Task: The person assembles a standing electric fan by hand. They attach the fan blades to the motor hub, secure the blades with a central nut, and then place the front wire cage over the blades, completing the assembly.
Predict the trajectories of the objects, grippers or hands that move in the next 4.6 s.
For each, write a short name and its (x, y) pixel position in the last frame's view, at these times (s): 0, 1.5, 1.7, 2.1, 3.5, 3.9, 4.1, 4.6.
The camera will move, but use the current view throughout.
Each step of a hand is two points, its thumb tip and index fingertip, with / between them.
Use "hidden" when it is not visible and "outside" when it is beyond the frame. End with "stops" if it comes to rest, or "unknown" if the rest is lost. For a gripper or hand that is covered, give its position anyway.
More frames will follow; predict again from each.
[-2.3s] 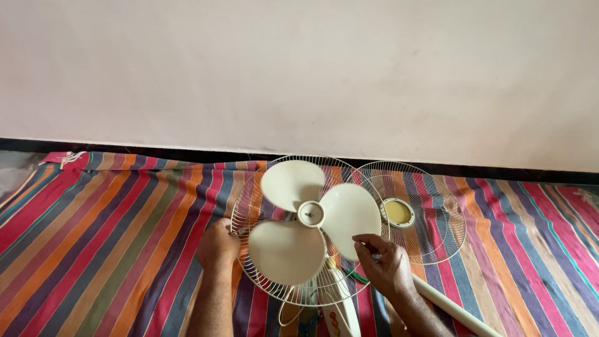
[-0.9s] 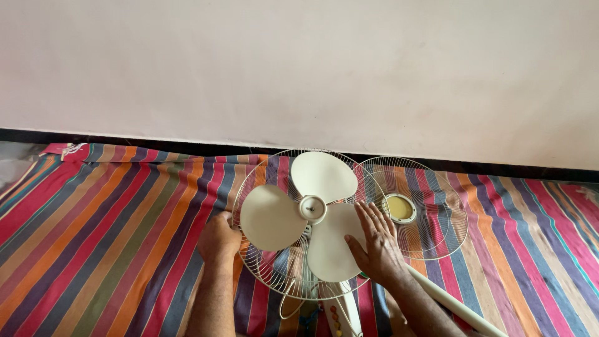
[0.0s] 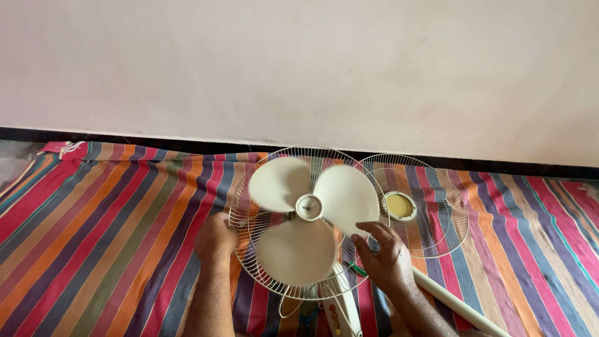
right hand: (355, 237)/(360, 226) (336, 234)/(351, 199) (338, 235)/(352, 200) (350, 217)/(351, 223) (346, 222)/(358, 212) (356, 219)/(356, 235) (353, 217)/(350, 218) (305, 229)/(309, 189)

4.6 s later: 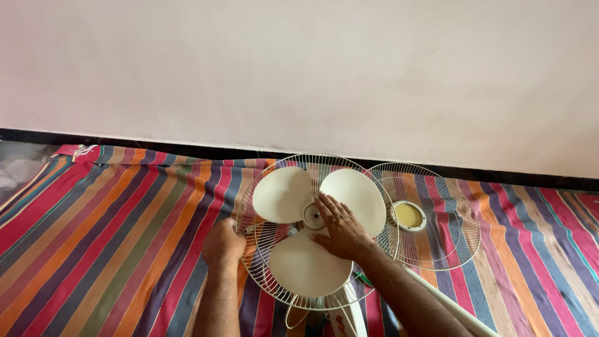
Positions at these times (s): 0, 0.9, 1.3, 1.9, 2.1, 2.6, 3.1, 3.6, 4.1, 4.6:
white three-blade fan propeller: (315, 215) (318, 216) (319, 213) (328, 210) stops
white plastic blade nut: hidden (305, 206) (308, 214) (313, 225) (309, 226) stops
left hand: (236, 236)/(231, 222) (308, 212)/(301, 195) (315, 215)/(317, 198) (318, 230)/(308, 211) (316, 229)/(305, 214) (316, 232)/(309, 214) stops
right hand: (313, 236)/(317, 196) (314, 233)/(321, 199) (323, 220)/(320, 197) (332, 213)/(328, 201) (332, 215)/(325, 204) (335, 211)/(326, 203) (333, 210)/(321, 207) (325, 211)/(332, 212) (326, 212)/(319, 205) (328, 210)/(315, 206)

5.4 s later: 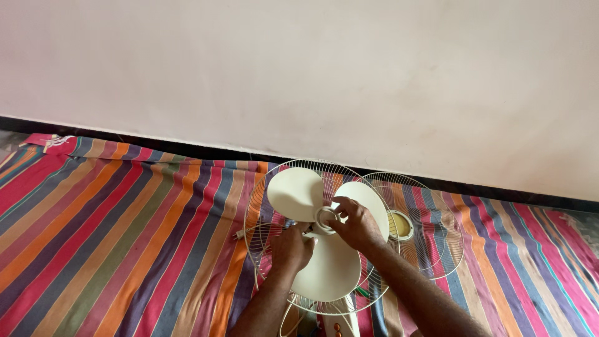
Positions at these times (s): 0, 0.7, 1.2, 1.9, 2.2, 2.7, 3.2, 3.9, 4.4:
white plastic blade nut: (308, 236) (309, 236) (316, 227) (326, 214) stops
left hand: (315, 240)/(311, 225) (316, 241)/(308, 227) (314, 237)/(311, 222) (325, 222)/(325, 208) (328, 221)/(326, 211) (326, 218)/(325, 213) (324, 222)/(327, 209) stops
right hand: (326, 222)/(335, 200) (330, 223)/(343, 196) (332, 225)/(342, 203) (334, 223)/(333, 215) stops

